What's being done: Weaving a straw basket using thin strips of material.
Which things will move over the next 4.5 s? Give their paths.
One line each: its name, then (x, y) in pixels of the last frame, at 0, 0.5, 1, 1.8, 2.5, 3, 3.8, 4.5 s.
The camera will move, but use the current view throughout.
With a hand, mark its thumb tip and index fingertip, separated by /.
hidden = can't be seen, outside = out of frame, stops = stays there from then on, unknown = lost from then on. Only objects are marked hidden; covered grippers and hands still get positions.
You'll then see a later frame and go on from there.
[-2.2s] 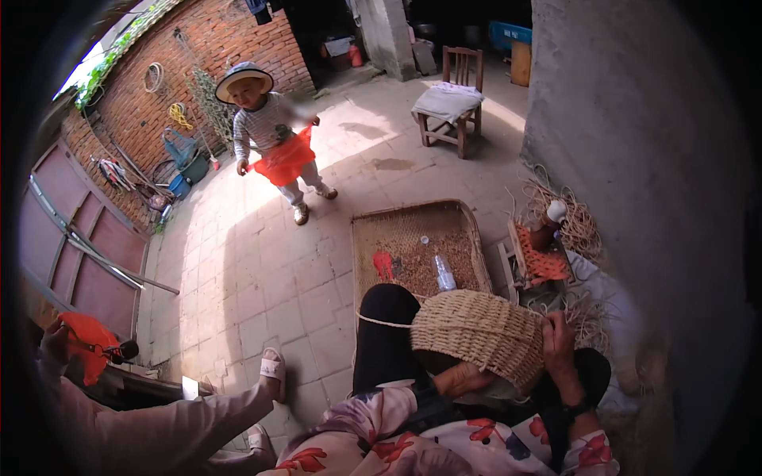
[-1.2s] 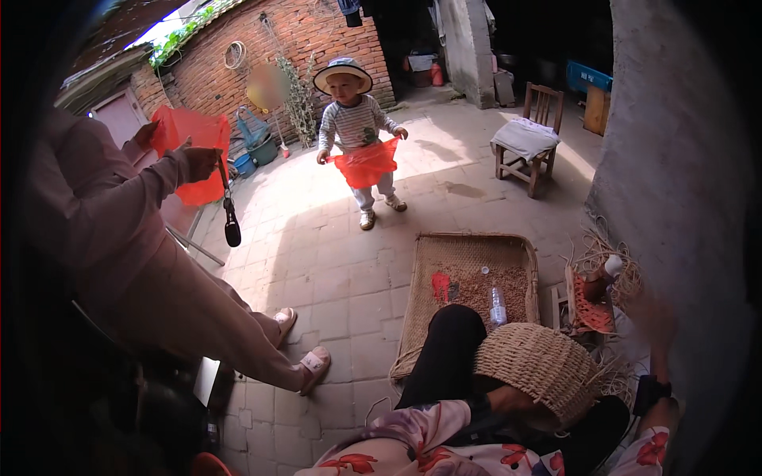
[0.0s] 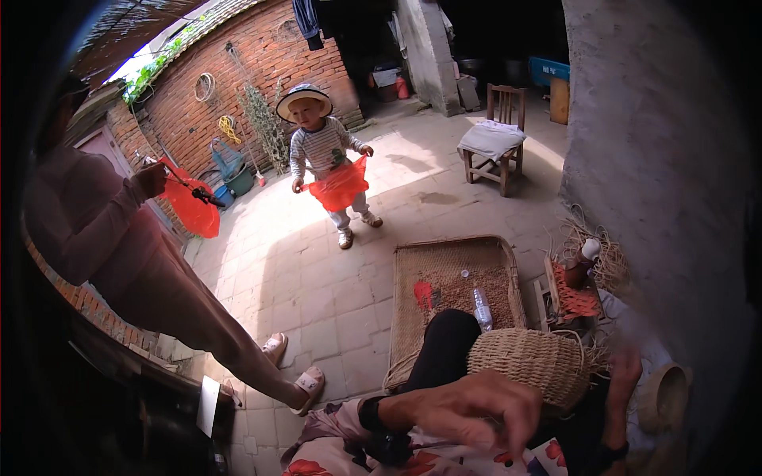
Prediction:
thin straw strand: (586, 352) (567, 368) (541, 388) (540, 389) (536, 389) (534, 391) (542, 387) (541, 388)
left hand: (482, 445)/(507, 452) (526, 428)/(546, 410) (534, 390)/(527, 388) (536, 383)/(528, 393) (526, 393)/(523, 388) (528, 383)/(520, 399) (537, 383)/(529, 390) (526, 394)/(529, 386)
right hand: (619, 349)/(616, 350) (565, 365)/(568, 363) (544, 393)/(546, 388) (538, 395)/(542, 387) (535, 395)/(536, 391) (537, 397)/(539, 393) (540, 390)/(545, 386) (540, 389)/(541, 390)

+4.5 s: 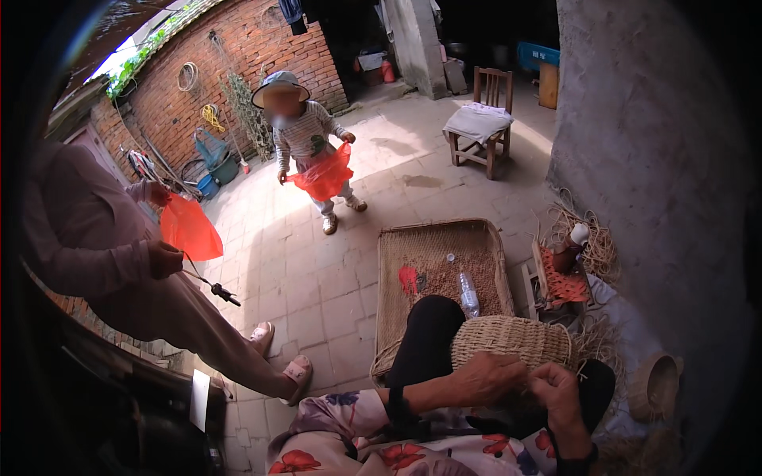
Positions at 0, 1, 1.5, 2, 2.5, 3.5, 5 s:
thin straw strand: (530, 380) (526, 378) (527, 382) (524, 383) (524, 380) (521, 386) (512, 377)

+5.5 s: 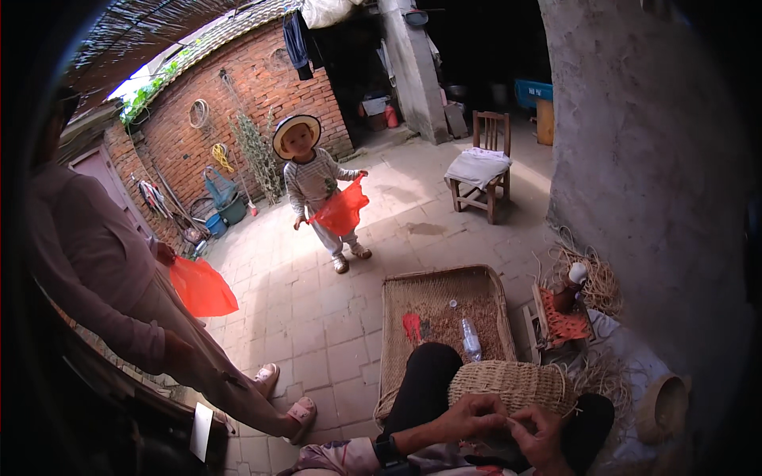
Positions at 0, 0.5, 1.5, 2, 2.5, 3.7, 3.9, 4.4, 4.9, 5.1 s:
thin straw strand: (508, 418) (508, 422) (511, 427) (587, 400) (561, 376) (559, 369) (588, 392) (593, 412) (601, 412) (599, 410)
left hand: (502, 418)/(500, 420) (502, 420)/(502, 424) (502, 426)/(501, 425) (494, 434)/(496, 438) (497, 433)/(508, 420) (503, 424)/(518, 414) (499, 424)/(513, 415) (496, 432)/(510, 422) (489, 420)/(504, 412) (486, 426)/(502, 418)
right hand: (510, 422)/(513, 419) (513, 429)/(514, 423) (513, 430)/(516, 427) (602, 389)/(602, 390) (554, 399)/(558, 397) (558, 396)/(560, 392) (622, 384)/(624, 376) (645, 434)/(653, 424) (555, 409)/(554, 402) (550, 408)/(548, 402)

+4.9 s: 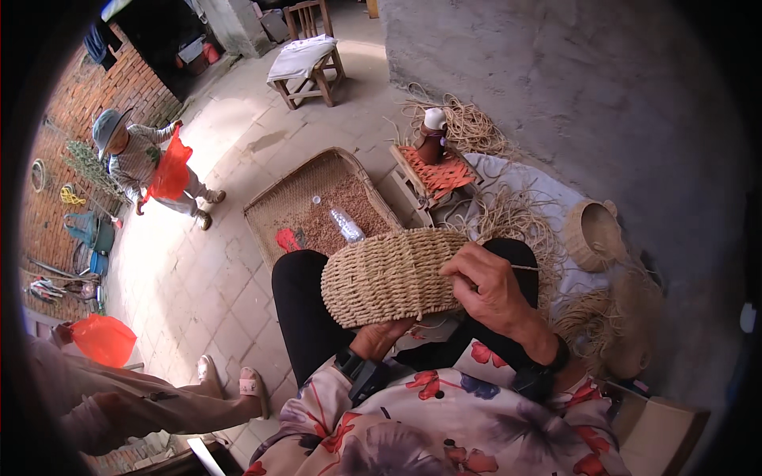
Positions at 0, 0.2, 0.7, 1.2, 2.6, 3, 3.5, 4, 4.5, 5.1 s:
thin straw strand: (519, 267) (516, 264) (480, 246) (512, 255) (507, 255) (509, 250) (519, 256) (457, 238) (518, 257) (514, 260)
left hand: (394, 312)/(408, 295) (397, 318)/(411, 301) (381, 311)/(404, 296) (386, 311)/(404, 297) (416, 329)/(424, 314) (396, 321)/(413, 304) (403, 324)/(418, 304) (428, 306)/(430, 286) (430, 306)/(438, 298) (429, 312)/(436, 304)
right hand: (457, 279)/(449, 272) (450, 278)/(443, 273) (484, 260)/(480, 256) (457, 283)/(448, 276) (455, 278)/(445, 272) (456, 280)/(448, 272) (451, 269)/(452, 267) (451, 268)/(452, 265) (457, 272)/(455, 267) (450, 275)/(446, 272)

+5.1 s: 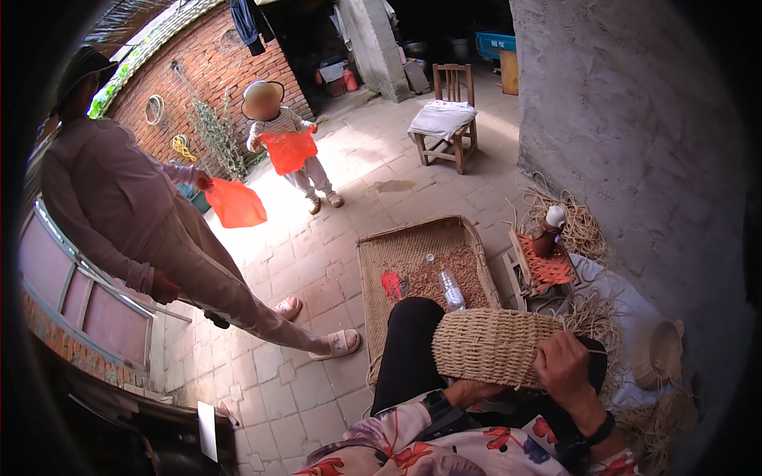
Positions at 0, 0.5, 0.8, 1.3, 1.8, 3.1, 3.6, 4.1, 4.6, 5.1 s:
thin straw strand: (595, 351) (549, 341) (590, 340) (587, 338) (590, 337) (574, 325) (573, 320) (570, 325) (571, 320) (575, 326)
left hand: (507, 382)/(514, 379) (485, 364)/(502, 356) (485, 357)/(504, 351) (483, 361)/(504, 356) (485, 365)/(506, 360) (507, 370)/(519, 353) (507, 373)/(519, 357) (512, 372)/(523, 355) (509, 372)/(520, 355) (510, 381)/(521, 365)
right hand: (544, 353)/(543, 349) (551, 329)/(552, 327) (534, 348)/(536, 341) (536, 349)/(536, 342) (548, 359)/(544, 351) (556, 354)/(559, 348) (553, 348)/(557, 348) (553, 351)/(559, 350) (552, 347)/(559, 346) (557, 354)/(565, 354)

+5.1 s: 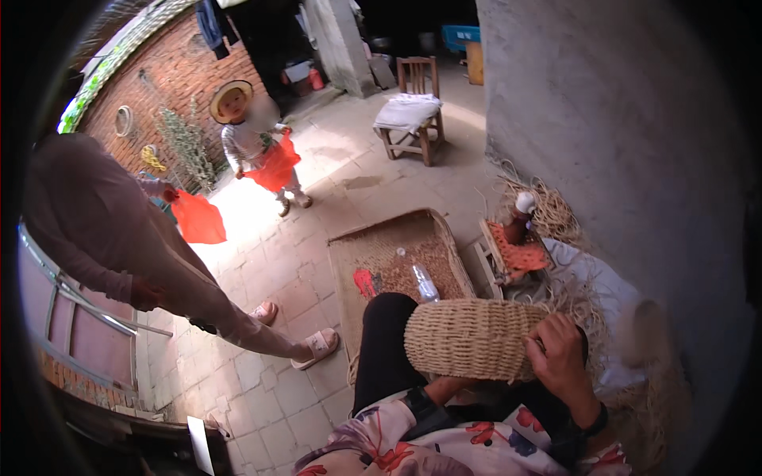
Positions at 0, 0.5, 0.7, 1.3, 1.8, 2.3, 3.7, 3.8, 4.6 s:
thin straw strand: (548, 311) (537, 306) (536, 305) (549, 313) (508, 334) (508, 333) (517, 331) (519, 332) (547, 314)
left hand: (487, 370)/(497, 352) (464, 368)/(476, 351) (467, 370)/(478, 354) unknown
right hand: (531, 341)/(539, 340) (527, 342)/(521, 336) (524, 340)/(517, 334) (519, 360)/(514, 349) (516, 335)/(519, 331) (518, 332)/(520, 327) (521, 337)/(523, 334) (522, 336)/(525, 333) (555, 320)/(556, 321)

